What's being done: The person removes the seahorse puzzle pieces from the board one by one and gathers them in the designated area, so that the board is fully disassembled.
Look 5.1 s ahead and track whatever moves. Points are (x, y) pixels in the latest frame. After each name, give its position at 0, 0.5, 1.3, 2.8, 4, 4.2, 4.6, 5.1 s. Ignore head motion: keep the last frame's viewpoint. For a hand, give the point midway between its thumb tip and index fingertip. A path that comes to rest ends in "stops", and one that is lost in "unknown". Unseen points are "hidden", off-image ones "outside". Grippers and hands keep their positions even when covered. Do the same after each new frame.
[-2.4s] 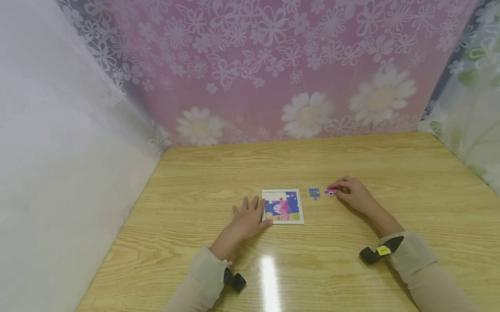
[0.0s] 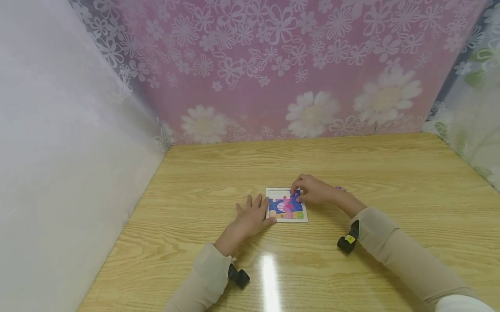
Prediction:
dark blue corner puzzle piece: (295, 193) (295, 193) (295, 193) (321, 182) (358, 184) (360, 186) (359, 190) (357, 191)
right hand: (299, 197) (298, 194) (297, 191) (323, 179) (359, 179) (361, 181) (361, 185) (359, 187)

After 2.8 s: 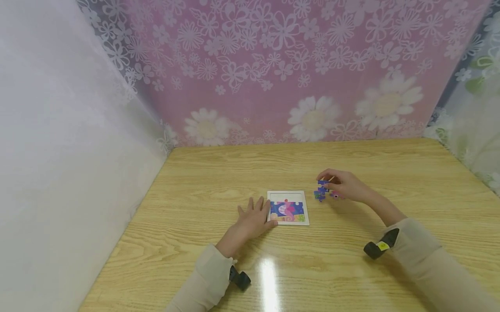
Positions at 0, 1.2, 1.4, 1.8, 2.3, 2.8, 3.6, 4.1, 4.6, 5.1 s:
dark blue corner puzzle piece: (323, 185) (359, 188) (361, 190) (361, 193) stops
right hand: (325, 182) (361, 183) (363, 184) (363, 189) (361, 190) (361, 192) (360, 192) (360, 192) (355, 184) (318, 182)

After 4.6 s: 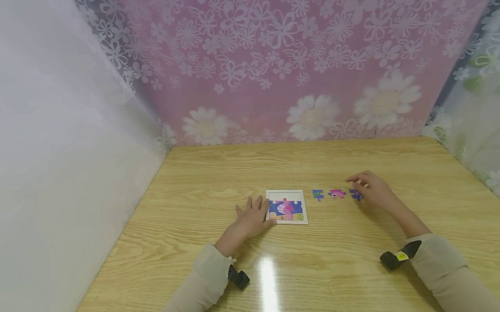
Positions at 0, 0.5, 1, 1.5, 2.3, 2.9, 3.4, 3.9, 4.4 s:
blue puzzle piece with pale pink tab: (274, 206) (274, 206) (274, 206) (274, 206) (275, 206) (274, 206) (275, 205) (275, 203) (279, 197)
right hand: (354, 182) (317, 181) (291, 190) (281, 200) (280, 204) (280, 203) (280, 202) (280, 199) (285, 194)

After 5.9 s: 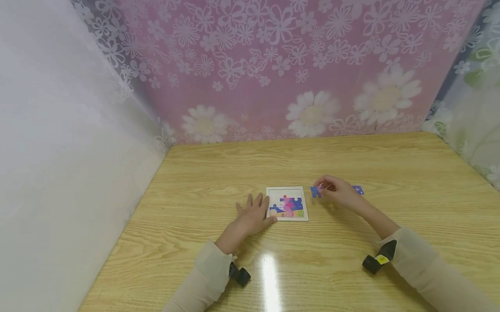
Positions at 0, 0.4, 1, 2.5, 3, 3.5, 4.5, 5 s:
blue puzzle piece with pale pink tab: (317, 192) (320, 196) (321, 202) (321, 204) (321, 204) (321, 204) (322, 206) hidden
right hand: (322, 188) (326, 194) (326, 200) (327, 202) (326, 202) (326, 200) (302, 188) (291, 194)

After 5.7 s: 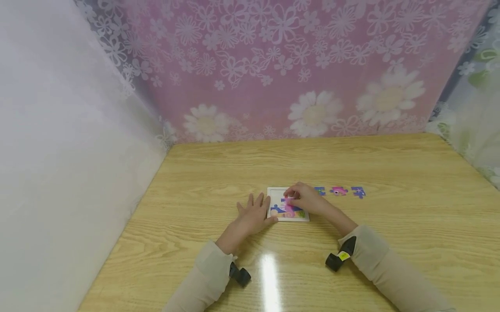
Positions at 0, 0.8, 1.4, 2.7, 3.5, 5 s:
pink seahorse body puzzle piece: (288, 202) (289, 202) (289, 200) (288, 200) (293, 195) (344, 198)
right hand: (291, 199) (292, 198) (292, 196) (290, 197) (296, 188) (347, 189)

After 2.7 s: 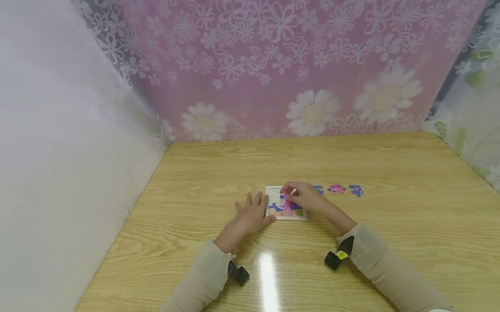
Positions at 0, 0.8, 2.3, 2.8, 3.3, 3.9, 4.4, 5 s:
pink seahorse body puzzle piece: (286, 198) (291, 193) (342, 196) (341, 200) stops
right hand: (288, 195) (294, 186) (345, 188) (344, 193) (346, 195) stops

